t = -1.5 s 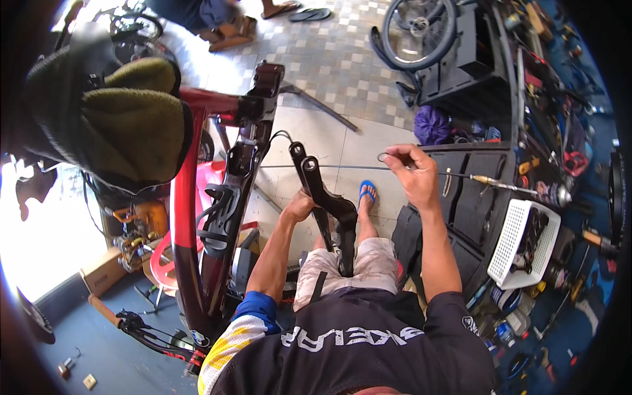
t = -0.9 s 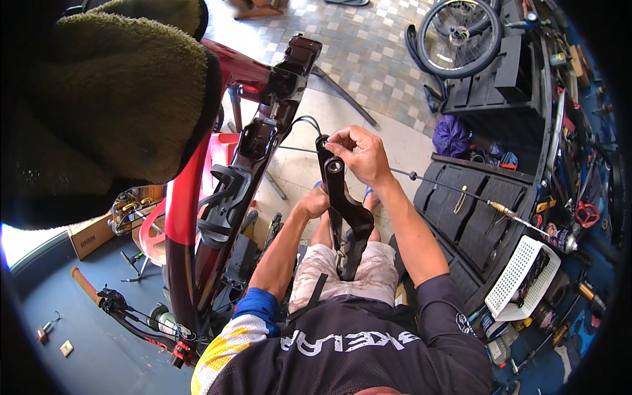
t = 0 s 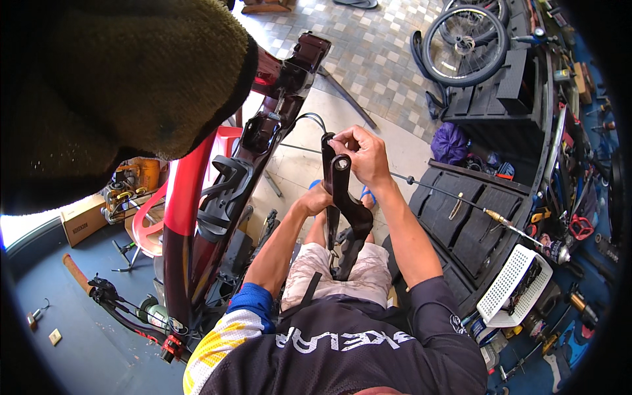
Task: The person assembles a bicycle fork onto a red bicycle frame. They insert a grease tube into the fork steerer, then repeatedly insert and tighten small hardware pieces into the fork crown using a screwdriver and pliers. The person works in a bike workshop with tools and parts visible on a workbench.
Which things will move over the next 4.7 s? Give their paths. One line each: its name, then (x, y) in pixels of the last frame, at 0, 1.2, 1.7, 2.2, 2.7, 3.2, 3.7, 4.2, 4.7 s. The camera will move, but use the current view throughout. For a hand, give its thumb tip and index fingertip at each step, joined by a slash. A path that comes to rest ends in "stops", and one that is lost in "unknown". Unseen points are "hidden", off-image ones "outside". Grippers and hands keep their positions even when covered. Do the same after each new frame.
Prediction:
right hand: (334, 144)/(339, 141) (332, 145)/(331, 137) (333, 140)/(328, 135) (343, 147)/(335, 136) (337, 148)/(333, 140) (337, 145)/(336, 140) (340, 143)/(332, 131) (339, 149)/(335, 136) (355, 144)/(349, 134)

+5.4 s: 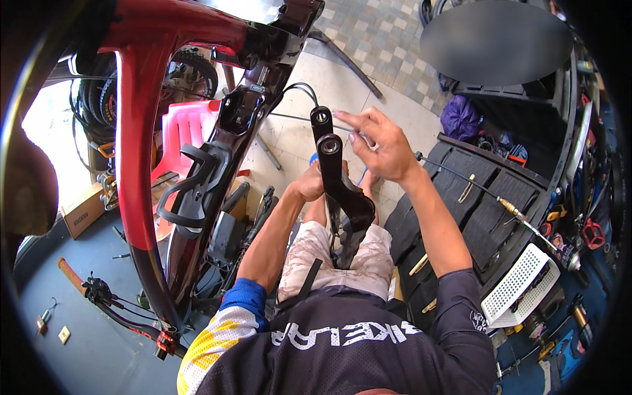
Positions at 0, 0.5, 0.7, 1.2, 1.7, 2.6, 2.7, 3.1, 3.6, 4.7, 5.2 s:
black forked bicycle swingarm: (351, 202) (354, 199) (354, 201) (351, 207) (322, 187) (314, 135) (314, 135) (315, 136) (314, 134) (316, 133) (321, 140)
left hand: (342, 188)/(343, 178) (345, 182)/(345, 175) (347, 183)/(345, 175) (344, 187)/(346, 186) (328, 169)/(328, 155) (328, 109)/(333, 108) (330, 108)/(334, 109) (327, 112)/(333, 114) (320, 106)/(327, 110) (321, 105)/(330, 108) (325, 123)/(325, 118)
right hand: (355, 140)/(340, 116) (350, 139)/(323, 118) (355, 137)/(325, 121) (354, 134)/(325, 124) (393, 163)/(390, 137) (419, 352)/(422, 355) (401, 361)/(407, 366) (385, 368)/(389, 373) (384, 365)/(389, 370) (394, 363)/(393, 361) outside/(452, 391)

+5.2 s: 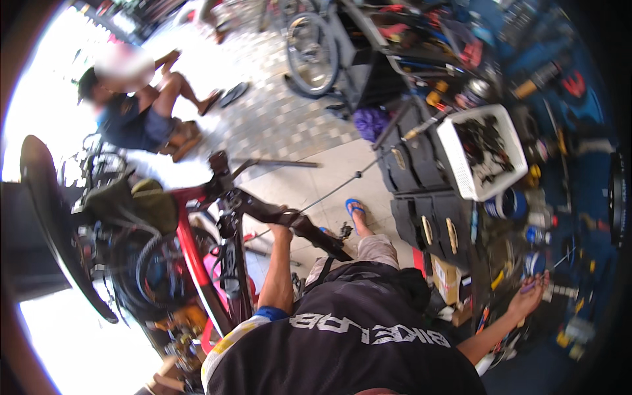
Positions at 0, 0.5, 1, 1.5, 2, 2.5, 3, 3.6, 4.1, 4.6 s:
black forked bicycle swingarm: (288, 218) (306, 229) (312, 229) (315, 227) (316, 226) (312, 227) (311, 228) (298, 232) (285, 224) (279, 222)
small metal ring washer: (246, 199) (246, 199) (246, 199) (246, 199) (246, 199) (244, 198) (249, 197) hidden hidden (495, 233)
thin purple-handled screwdriver: (549, 272) (318, 164) (279, 191) (275, 190) (274, 190) (277, 191) (276, 191) (322, 159) (506, 186) hidden
left hand: (282, 208)/(280, 205) (300, 215)/(295, 217) (302, 214)/(297, 220) (303, 214)/(297, 218) (300, 214)/(296, 218) (300, 213)/(295, 219) (301, 213)/(297, 220) (292, 222)/(290, 219) (274, 208)/(275, 209) (269, 206)/(275, 208)
right hand: (544, 279)/(547, 269) (326, 168)/(321, 169) (274, 196)/(268, 190) (268, 194)/(262, 192) (267, 193)/(263, 191) (268, 195)/(261, 194) (268, 197)/(259, 193) (324, 165)/(316, 155) (504, 192)/(504, 182) (487, 236)/(487, 231)

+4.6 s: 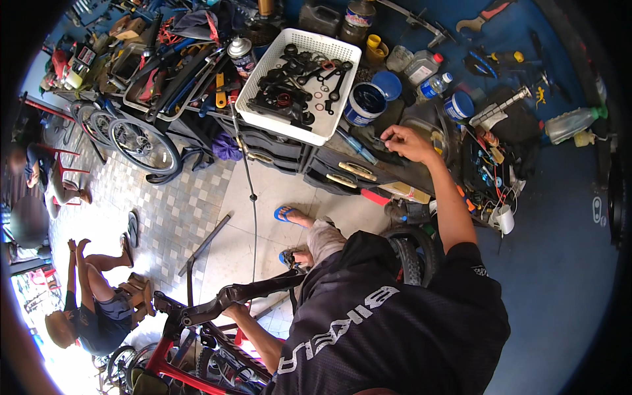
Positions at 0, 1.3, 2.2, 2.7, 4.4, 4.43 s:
black forked bicycle swingarm: (235, 294) (235, 295) (252, 282) (254, 282) (258, 277) (258, 276)
small metal ring washer: (387, 138) hidden hidden (188, 300) (196, 305) (196, 304)
left hand: (217, 293)/(223, 289) (218, 294)/(221, 290) (238, 279)/(237, 285) (240, 280)/(244, 285) stops
right hand: (387, 145)/(384, 140) (366, 101)/(368, 96) (276, 120)/(273, 115) (190, 295)/(187, 295) (201, 305)/(198, 300) (201, 304)/(198, 300)

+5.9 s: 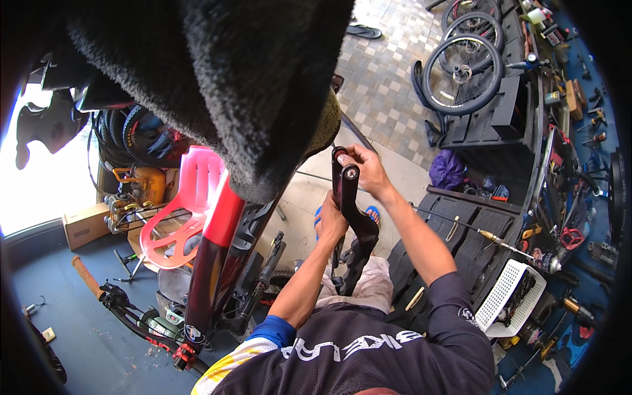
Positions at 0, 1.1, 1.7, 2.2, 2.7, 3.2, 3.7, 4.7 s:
black forked bicycle swingarm: (359, 224) (359, 224) (358, 221) (355, 221) (353, 217) (352, 208) (353, 209) (350, 213)
left hand: (351, 201)/(343, 197) (351, 200)/(340, 197) (350, 204)/(341, 196) (351, 202)/(341, 197) (352, 199)/(343, 194) (344, 187)/(336, 181) (328, 185)/(358, 197) (366, 191)/(362, 204)
right hand: (339, 157)/(338, 156) (366, 186)/(351, 161) (362, 194)/(344, 160) (370, 171)/(343, 155) (376, 152)/(360, 136) (385, 208)/(374, 205) (380, 201)/(372, 200) (448, 371)/(453, 370)

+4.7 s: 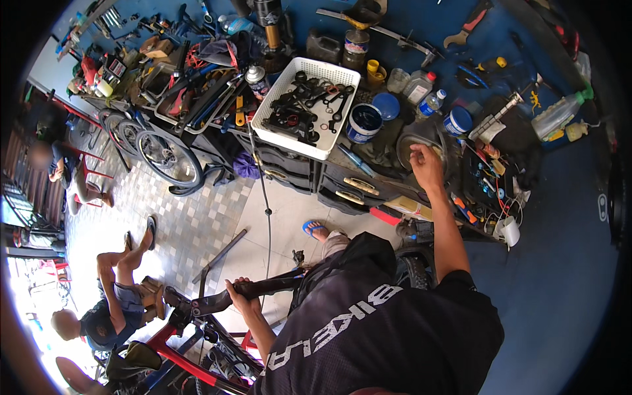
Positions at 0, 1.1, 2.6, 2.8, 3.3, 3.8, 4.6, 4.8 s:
blue grease syringe: (357, 160) (357, 160) (355, 154) (364, 158) (205, 284) (196, 295) stops
left hand: (223, 282)/(236, 282) (224, 281)/(235, 281) (229, 275)/(239, 274) (230, 274)/(240, 272) (232, 273)/(241, 271) stops
right hand: (411, 155)/(411, 146) (346, 99)/(344, 91) (365, 157)/(376, 147) (373, 155)/(380, 146) (219, 272)/(215, 264) (199, 286)/(197, 276) stops

